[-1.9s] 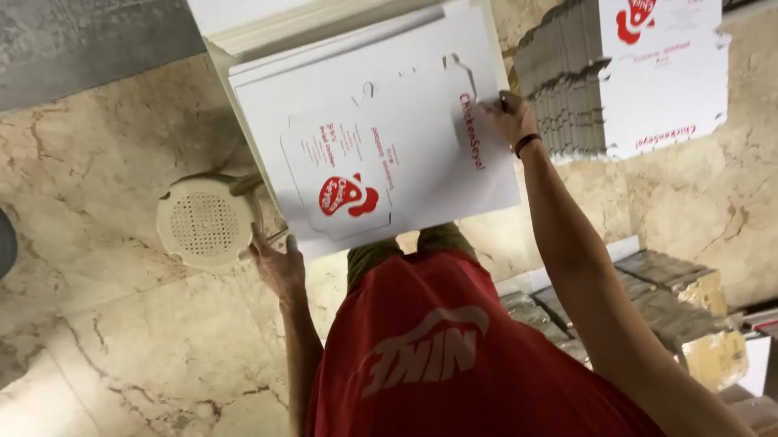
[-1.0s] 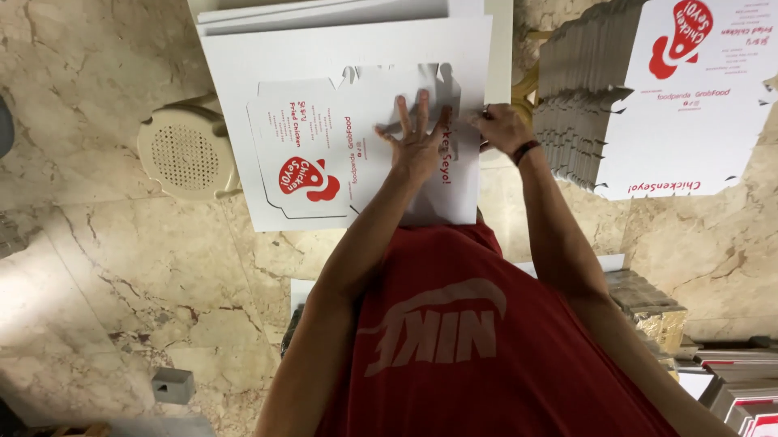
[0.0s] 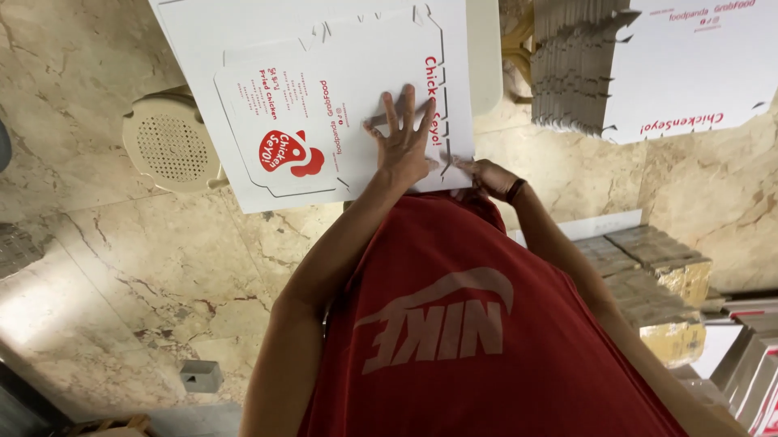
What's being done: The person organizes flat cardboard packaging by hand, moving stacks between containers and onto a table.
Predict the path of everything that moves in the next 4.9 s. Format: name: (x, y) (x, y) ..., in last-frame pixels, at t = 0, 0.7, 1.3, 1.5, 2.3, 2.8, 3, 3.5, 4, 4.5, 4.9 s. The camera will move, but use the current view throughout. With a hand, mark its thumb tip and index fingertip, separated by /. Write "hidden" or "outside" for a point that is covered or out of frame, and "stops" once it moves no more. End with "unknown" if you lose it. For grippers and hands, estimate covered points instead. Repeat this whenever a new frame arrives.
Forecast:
left hand: (436, 163)/(432, 104) (410, 173)/(430, 114) (406, 154)/(429, 94) (407, 154)/(430, 94) (366, 166)/(405, 125) (372, 163)/(406, 125) (369, 168)/(410, 122) (361, 181)/(359, 118) (343, 166)/(357, 125) (265, 179)/(221, 167) (268, 182)/(214, 175)
right hand: (450, 157)/(449, 179) (438, 176)/(429, 180) (424, 166)/(424, 181) (425, 172)/(421, 181) (405, 171)/(399, 193) (391, 176)/(389, 207) (403, 172)/(396, 190) (365, 179)/(362, 186) (352, 181)/(351, 208) (449, 95)/(474, 81) (435, 85)/(471, 68)

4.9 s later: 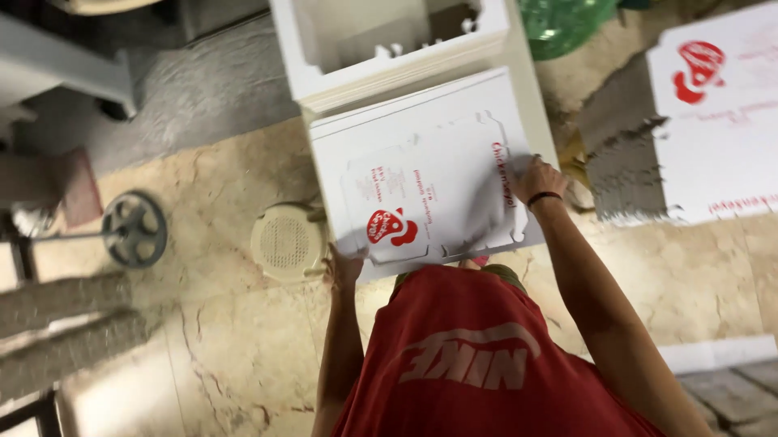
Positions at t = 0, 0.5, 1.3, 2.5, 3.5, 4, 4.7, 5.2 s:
printed die-cut box blank: (432, 194) (428, 188) (428, 188) (429, 190) (661, 147) (733, 121) (714, 129) (714, 129)
white cardboard offcut frame: (425, 185) (422, 172) outside (384, 16) stops
left hand: (369, 248)/(327, 244) (345, 254)/(320, 250) (302, 58)/(278, 49) (362, 221)/(327, 201) (592, 61)/(608, 43) (684, 54)/(667, 22) (568, 132)/(567, 107) (352, 169)/(331, 156)
right hand: (507, 172)/(536, 162) (522, 167)/(540, 141) outside (508, 175)/(520, 149) (727, 228)/(722, 230) outside outside/(776, 236) (534, 224)/(541, 212)

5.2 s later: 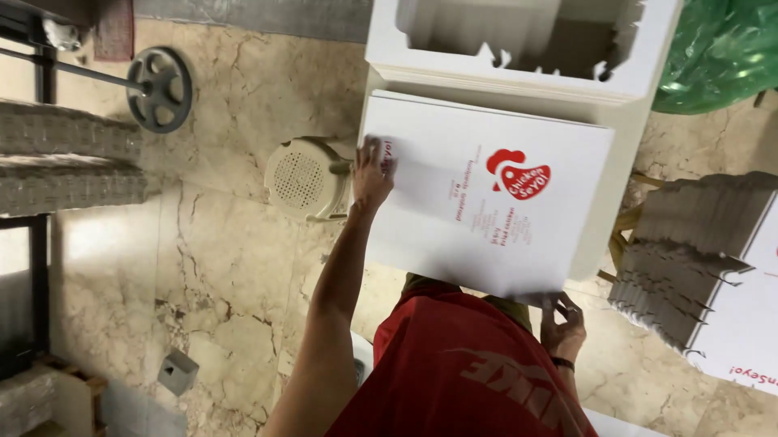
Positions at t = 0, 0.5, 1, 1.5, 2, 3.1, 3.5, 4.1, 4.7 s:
white printed cardboard sheet: (480, 200) (469, 200) (467, 194) (466, 191) (458, 189) (460, 187) (459, 190) (441, 209) (440, 194)
left hand: (397, 159)/(381, 137) (392, 124)/(391, 101) (397, 119)/(396, 102) (394, 117)/(392, 97) (439, 120)/(443, 101) (373, 135)/(366, 115) (377, 106)/(374, 84) (366, 130)/(367, 118) (353, 162)/(339, 136)
right hand: (550, 300)/(563, 293) (545, 300)/(563, 301) (537, 302)/(559, 297) (537, 293)/(557, 293) (532, 282)/(563, 282) (553, 246)/(562, 242) (572, 223)/(576, 217) (556, 170)/(562, 149) (588, 212)/(631, 212)

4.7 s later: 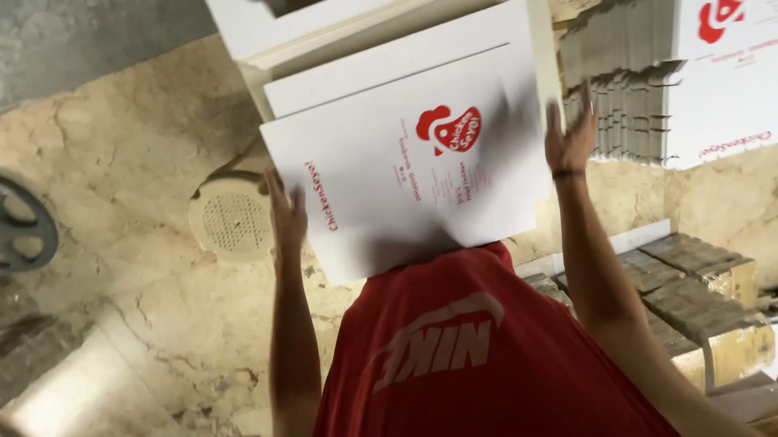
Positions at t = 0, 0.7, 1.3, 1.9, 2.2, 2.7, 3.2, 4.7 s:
white printed cardboard sheet: (404, 164) (414, 161) (437, 171) (421, 161) (421, 159) (427, 159) (435, 166) (429, 166)
left hand: (301, 186)/(267, 168) (348, 279)/(327, 262) (451, 194)/(407, 171) (503, 167)/(473, 115) (492, 180)/(492, 110) (495, 167)/(494, 113) (468, 175)/(459, 117) (425, 231)/(455, 182)
right hand: (549, 100)/(585, 79) (534, 199)/(546, 202) (540, 200)/(531, 189) (534, 189)/(524, 190) (517, 83)/(516, 100) (510, 73)/(505, 73) (500, 84)/(504, 95) (458, 231)/(448, 221)

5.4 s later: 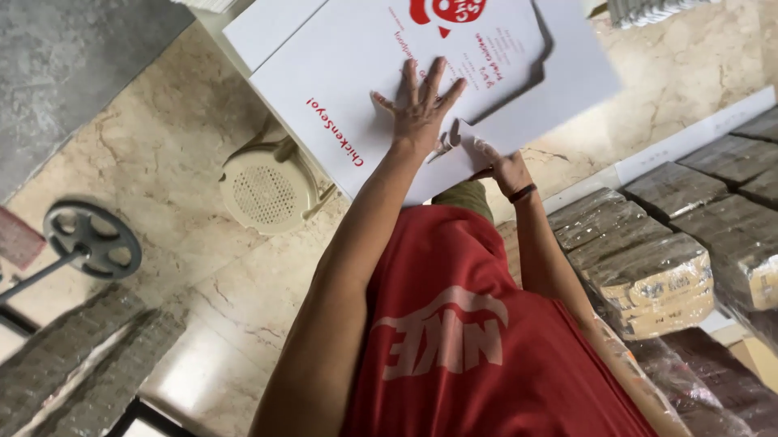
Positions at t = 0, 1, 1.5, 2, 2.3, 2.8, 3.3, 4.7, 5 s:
white printed cardboard sheet: (432, 67) (426, 83) (430, 86) (424, 89) (428, 90) (439, 78) (439, 52) (409, 80) (413, 75)
left hand: (425, 132)/(463, 78) (388, 167)/(430, 124) (373, 155)/(430, 127) (368, 176)/(397, 126) (365, 171)/(402, 119) (371, 153)/(380, 84) (370, 63)/(335, 6) (388, 199)/(389, 187) (384, 205)/(377, 199)
right hand: (474, 143)/(472, 152) (440, 168)/(436, 162) (449, 159)/(447, 151) (420, 179)/(419, 177) (426, 182)/(420, 174) (404, 201)/(395, 196) (422, 193)/(427, 186) (589, 33)/(593, 21) (555, 60)/(570, 34)

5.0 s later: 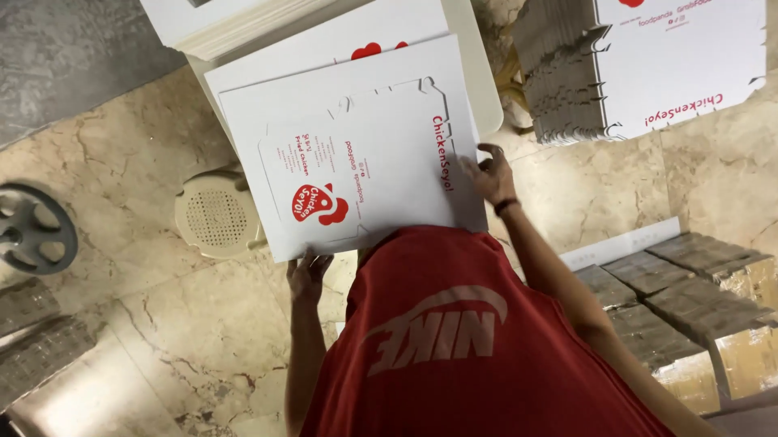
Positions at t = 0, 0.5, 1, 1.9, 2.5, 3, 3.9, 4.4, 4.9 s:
white printed cardboard sheet: (353, 148) (345, 149) (341, 150) (342, 134) (350, 136) (340, 137) (348, 145) (347, 129) (346, 138)
left hand: (308, 250)/(305, 244) (436, 176)/(434, 135) (438, 169)/(440, 133) (436, 160)/(436, 106) (407, 193)/(395, 143) (386, 178)/(418, 134) (366, 193)/(383, 143) (291, 201)/(245, 189) (285, 217)/(254, 216)
right hand: (463, 164)/(479, 148) (451, 123)/(469, 126) (444, 122)/(463, 135) (463, 159)/(472, 182) (434, 178)/(435, 178) (421, 191)/(429, 216) (385, 205)/(397, 234) (443, 164)/(447, 164) (434, 119)/(457, 99)

